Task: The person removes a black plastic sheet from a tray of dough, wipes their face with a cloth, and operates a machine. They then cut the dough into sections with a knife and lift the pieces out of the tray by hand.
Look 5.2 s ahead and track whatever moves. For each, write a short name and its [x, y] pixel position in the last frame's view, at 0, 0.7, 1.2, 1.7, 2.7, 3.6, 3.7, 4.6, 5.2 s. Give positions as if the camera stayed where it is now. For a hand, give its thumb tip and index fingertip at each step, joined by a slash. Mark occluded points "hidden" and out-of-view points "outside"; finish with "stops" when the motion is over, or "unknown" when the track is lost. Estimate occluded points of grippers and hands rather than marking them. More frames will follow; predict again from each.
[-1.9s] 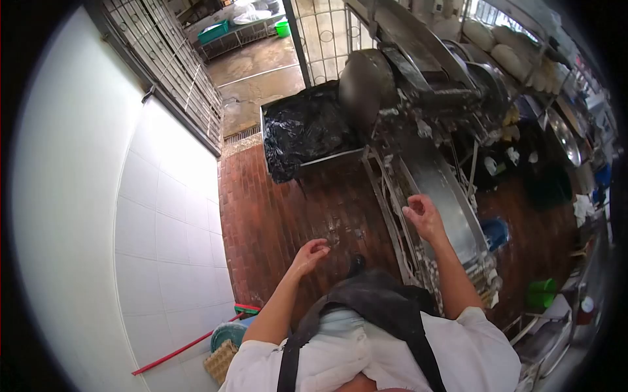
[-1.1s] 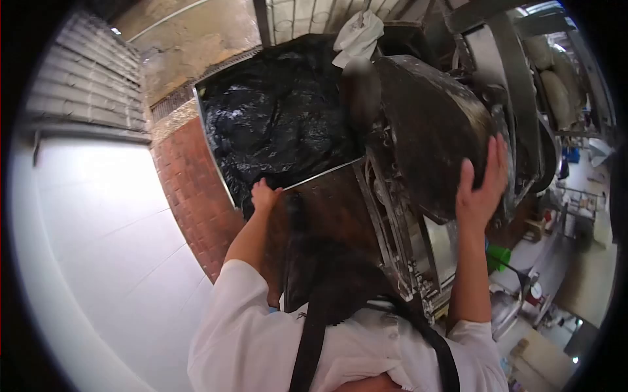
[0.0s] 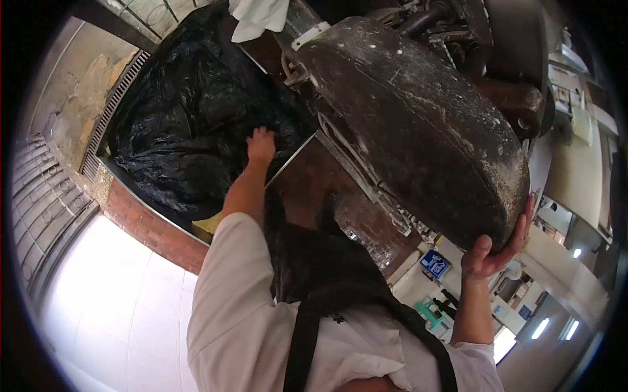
black plastic sheet: [196, 113] [198, 120] [197, 123] [196, 126] [378, 347] [465, 259] [452, 261] [402, 264] [381, 256]
left hand: [269, 141]/[266, 132] [315, 131]/[294, 120] [220, 133]/[227, 127] [240, 143]/[249, 133] [437, 379]/[445, 381] [430, 340]/[431, 323] [429, 343]/[430, 326] [423, 309]/[417, 298] [416, 314]/[416, 295]
right hand: [489, 236]/[527, 212] [485, 237]/[525, 213] [487, 237]/[526, 216] [487, 234]/[521, 220] [450, 350]/[476, 339] [524, 284]/[530, 273] [522, 285]/[528, 274] [443, 283]/[444, 272] [413, 281]/[406, 271]

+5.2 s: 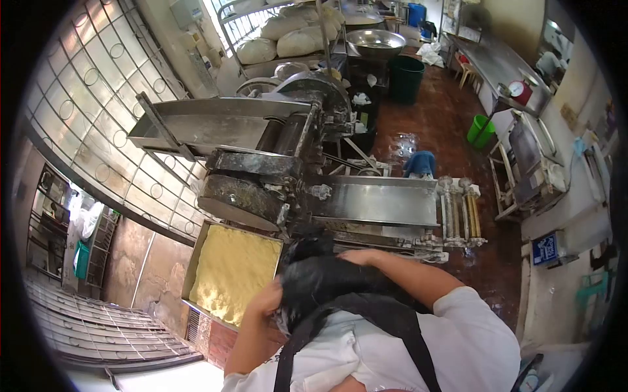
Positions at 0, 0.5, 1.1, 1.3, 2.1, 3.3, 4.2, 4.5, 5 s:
black plastic sheet: [329, 279] [326, 281] [394, 295] [403, 294] [380, 261] [358, 276] [186, 173] [225, 177] [225, 181]
left hand: [297, 284]/[298, 272] [282, 279]/[287, 273] [325, 265]/[328, 259] [333, 263]/[335, 257] [370, 273]/[351, 257] [331, 253]/[329, 244] [184, 176]/[180, 179] [223, 163]/[223, 162] [237, 183]/[241, 173]
right hand: [335, 274]/[327, 271] [354, 234]/[350, 229] [375, 304]/[337, 281] [382, 301]/[358, 300] [388, 235]/[372, 241] [370, 244]/[346, 242] [242, 168]/[242, 147] [238, 167]/[248, 148] [240, 167]/[254, 148]

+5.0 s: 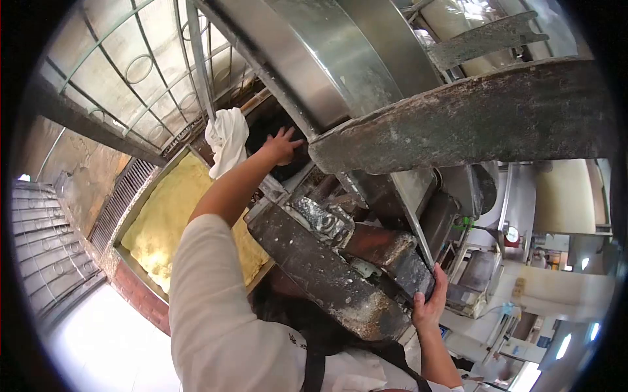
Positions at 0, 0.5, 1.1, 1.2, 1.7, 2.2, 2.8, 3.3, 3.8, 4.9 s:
black plastic sheet: [275, 137] [289, 160] stops
white cloth: [227, 140] [229, 137] outside outside outside outside outside outside outside outside
left hand: [289, 152]/[303, 142] [238, 145]/[223, 148] outside outside outside outside unknown
right hand: [417, 293]/[438, 266] [416, 293]/[439, 267] [435, 321]/[456, 309] [432, 353]/[448, 354] outside outside outside outside outside outside

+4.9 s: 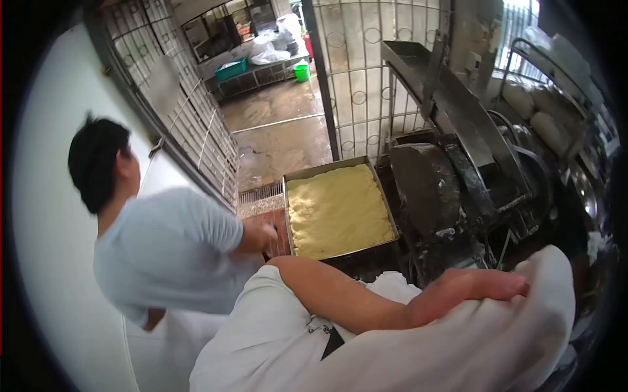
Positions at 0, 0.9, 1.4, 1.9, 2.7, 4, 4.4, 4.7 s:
white cloth: [471, 338] [434, 251] [444, 211] [381, 155] [399, 139] hidden hidden hidden
metal adjustment knob: hidden hidden hidden hidden hidden [525, 228] [527, 224] [536, 219]
left hand: [398, 375]/[503, 317] [359, 201]/[360, 193] [439, 208]/[438, 186] [379, 144]/[382, 131] [391, 117]/[386, 112] [485, 251]/[484, 248] [484, 270]/[477, 251] [475, 262]/[489, 250]
right hand: [451, 321]/[451, 281] [494, 286]/[501, 258] [438, 218]/[445, 197] [456, 165]/[449, 149] [482, 245]/[483, 236] [526, 227]/[528, 226] [531, 221]/[524, 224] [530, 233]/[539, 221]

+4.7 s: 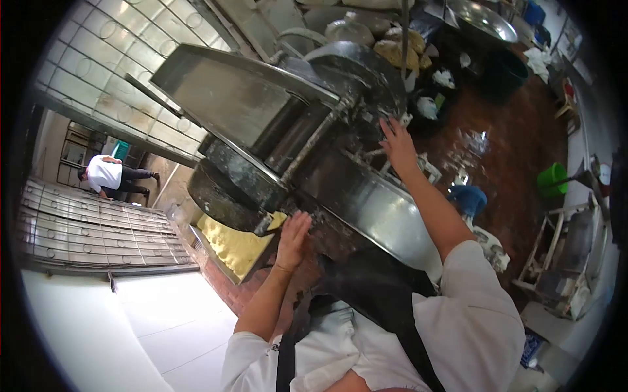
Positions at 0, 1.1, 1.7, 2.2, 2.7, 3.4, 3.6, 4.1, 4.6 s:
left hand: [307, 236]/[309, 218] [317, 223]/[323, 211] [321, 224]/[325, 210] [321, 223]/[321, 213] [315, 225]/[322, 214] [313, 223]/[321, 209] [304, 230]/[298, 220] [304, 209]/[309, 211] [315, 212]/[315, 213]
right hand: [385, 141]/[386, 120] [386, 134]/[392, 123] [384, 133]/[390, 120] [384, 122]/[383, 127] [379, 122]/[386, 117] [387, 114]/[378, 125] [395, 120]/[377, 140] [369, 122]/[368, 123] [387, 132]/[386, 136]

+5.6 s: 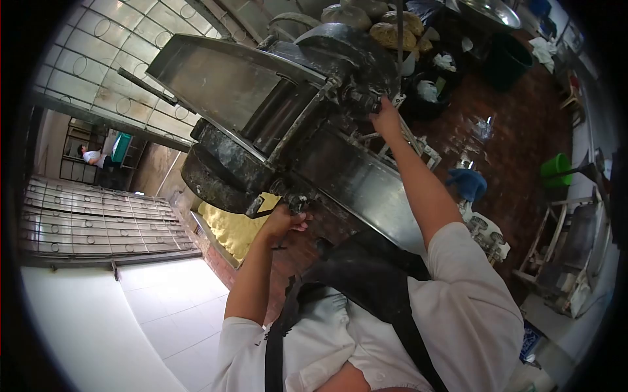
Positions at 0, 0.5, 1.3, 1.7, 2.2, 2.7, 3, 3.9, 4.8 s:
left hand: [305, 213]/[306, 209] [300, 202]/[303, 205] [302, 207]/[304, 207] [307, 206]/[304, 210] [303, 214]/[304, 211] [298, 194]/[304, 201] [298, 195]/[303, 200] [294, 204]/[301, 212] [271, 111]/[264, 121]
right hand: [372, 112]/[379, 99] [372, 99]/[369, 110] [369, 106]/[368, 108] [376, 108]/[380, 114] [368, 108]/[374, 108] [371, 114]/[380, 105] [373, 113]/[376, 96] [381, 112]/[375, 96] [282, 107]/[285, 105]

